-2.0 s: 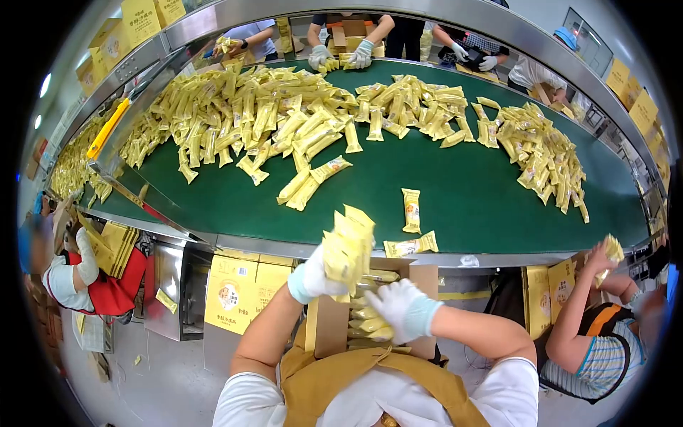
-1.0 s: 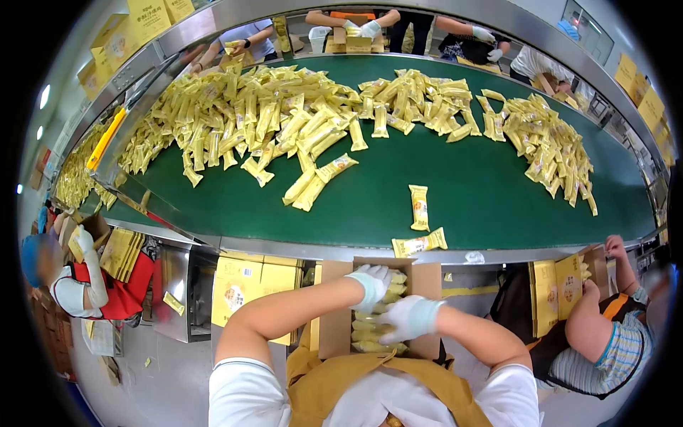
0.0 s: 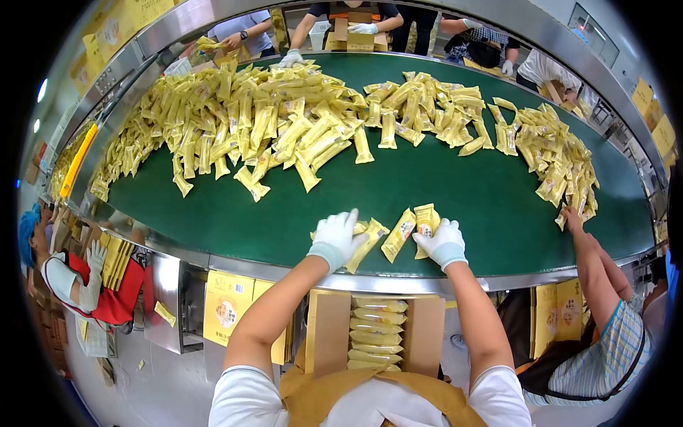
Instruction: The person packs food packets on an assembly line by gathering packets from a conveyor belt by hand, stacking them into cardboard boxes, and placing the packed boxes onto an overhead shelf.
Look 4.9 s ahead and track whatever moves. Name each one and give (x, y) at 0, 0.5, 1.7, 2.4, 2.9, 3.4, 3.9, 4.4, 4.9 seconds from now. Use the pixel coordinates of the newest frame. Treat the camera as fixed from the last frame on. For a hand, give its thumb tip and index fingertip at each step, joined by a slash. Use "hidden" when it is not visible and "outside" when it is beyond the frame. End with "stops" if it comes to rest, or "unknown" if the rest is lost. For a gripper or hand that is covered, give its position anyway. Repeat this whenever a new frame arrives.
bunch of yellow packets: (357, 240) (371, 235) (326, 226) (328, 242) (284, 252) (325, 317) (359, 329) (350, 338) (352, 330)
bunch of yellow packets: (425, 227) (440, 231) (416, 231) (414, 252) (409, 298) (348, 366) (346, 371) (340, 367) (339, 368)
left hand: (366, 238)/(355, 208) (370, 232)/(359, 208) (327, 239)/(320, 218) (326, 258)/(327, 227) (294, 257)/(284, 230) (329, 344)/(319, 283) (354, 346)/(368, 315) (347, 353)/(341, 304) (348, 347)/(362, 321)
right hand: (416, 236)/(441, 228) (432, 228)/(457, 224) (423, 237)/(424, 229) (411, 272)/(420, 231) (399, 327)/(425, 264) (351, 376)/(339, 349) (353, 382)/(350, 357) (355, 381)/(350, 364) (349, 380)/(348, 366)

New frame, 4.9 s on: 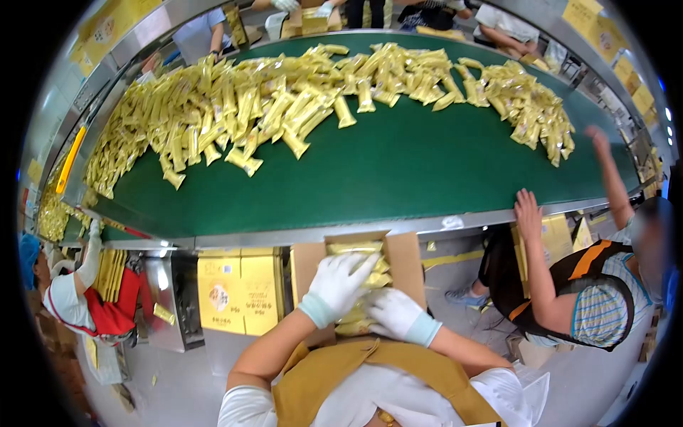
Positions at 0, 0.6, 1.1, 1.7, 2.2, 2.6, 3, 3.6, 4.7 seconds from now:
yellow cardboard box with packets: (357, 286) (357, 286) (354, 305) (358, 232) (347, 209) (344, 199) (375, 155) outside outside
bunch of yellow packets: (365, 267) (351, 268) (358, 287) (377, 213) (368, 196) (364, 193) (399, 152) hidden hidden
bunch of yellow packets: (357, 315) (370, 310) (356, 327) (346, 250) (323, 214) (321, 210) (355, 167) hidden hidden
left hand: (364, 289)/(373, 257) (383, 323)/(373, 270) (274, 291)/(264, 270) (360, 300)/(311, 259) (319, 262)/(302, 238) (308, 271)/(299, 255) (297, 254)/(294, 242) (358, 219)/(359, 205) (353, 222)/(355, 212)
right hand: (370, 326)/(367, 311) (369, 245)/(378, 225) (392, 261)/(385, 252) (409, 201)/(425, 198) (359, 258)/(369, 223) (357, 249)/(364, 224) (389, 208)/(411, 193) unknown

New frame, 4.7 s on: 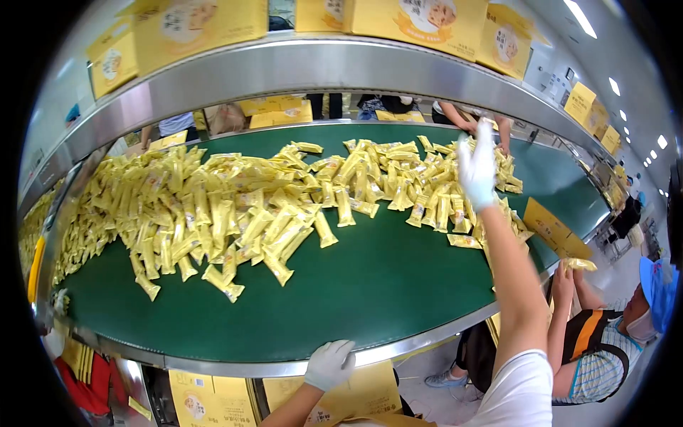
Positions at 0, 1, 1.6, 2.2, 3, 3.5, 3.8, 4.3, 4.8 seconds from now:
yellow folding cardboard box: (341, 395) (330, 396) (409, 291) (369, 204) (334, 194) (349, 249) (360, 291) (381, 335) (355, 417)
heap of yellow packets: (280, 235) (280, 235) (280, 235) (261, 239) (296, 254) (288, 298) (279, 316) stops
left hand: (351, 354)/(353, 345) (280, 412)/(256, 398) (261, 369)/(235, 347) (209, 267)/(198, 257) (269, 247)/(261, 225) (259, 298)/(244, 270) (281, 352)/(234, 326) (248, 411)/(192, 364) outside
right hand: (462, 139)/(483, 120) (384, 391)/(392, 373) (438, 349)/(441, 336) (386, 243)/(389, 234) (346, 231)/(350, 220) (376, 296)/(378, 287) (372, 355)/(376, 339) (422, 407)/(429, 389) (414, 379)/(424, 354)

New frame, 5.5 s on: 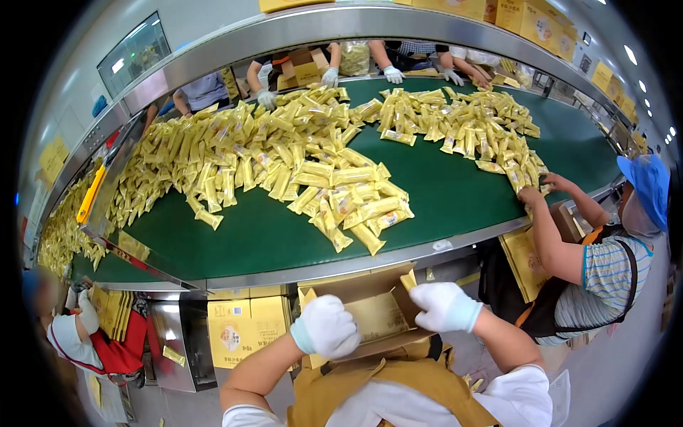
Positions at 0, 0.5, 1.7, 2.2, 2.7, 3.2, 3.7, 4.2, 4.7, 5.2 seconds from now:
yellow folding cardboard box: (363, 312) (361, 316) (373, 306) (354, 315) (344, 317) stops
heap of yellow packets: (357, 205) (357, 205) (357, 205) (357, 205) (357, 205) (346, 191) (315, 196) (303, 195) stops
bunch of yellow packets: hidden hidden hidden hidden hidden hidden (283, 222) (244, 239) (271, 240) (294, 224)
bunch of yellow packets: hidden hidden hidden hidden hidden hidden (364, 220) (387, 225) (376, 231) (331, 229)
left hand: (359, 335)/(340, 335) (356, 310)/(357, 291) (325, 304)/(343, 303) (324, 309)/(320, 305) (307, 272)/(293, 253) (345, 224)/(349, 193) (296, 244)/(296, 214) (253, 248)/(238, 229) (281, 244)/(259, 236) (305, 241)/(297, 212)
right hand: (417, 312)/(425, 303) (396, 345)/(399, 296) (407, 291)/(410, 267) (381, 305)/(391, 273) (388, 264)/(394, 244) (361, 216)/(370, 191) (359, 223)/(375, 214) (394, 227)/(406, 220) (387, 240)/(382, 223) (332, 249)/(341, 230)

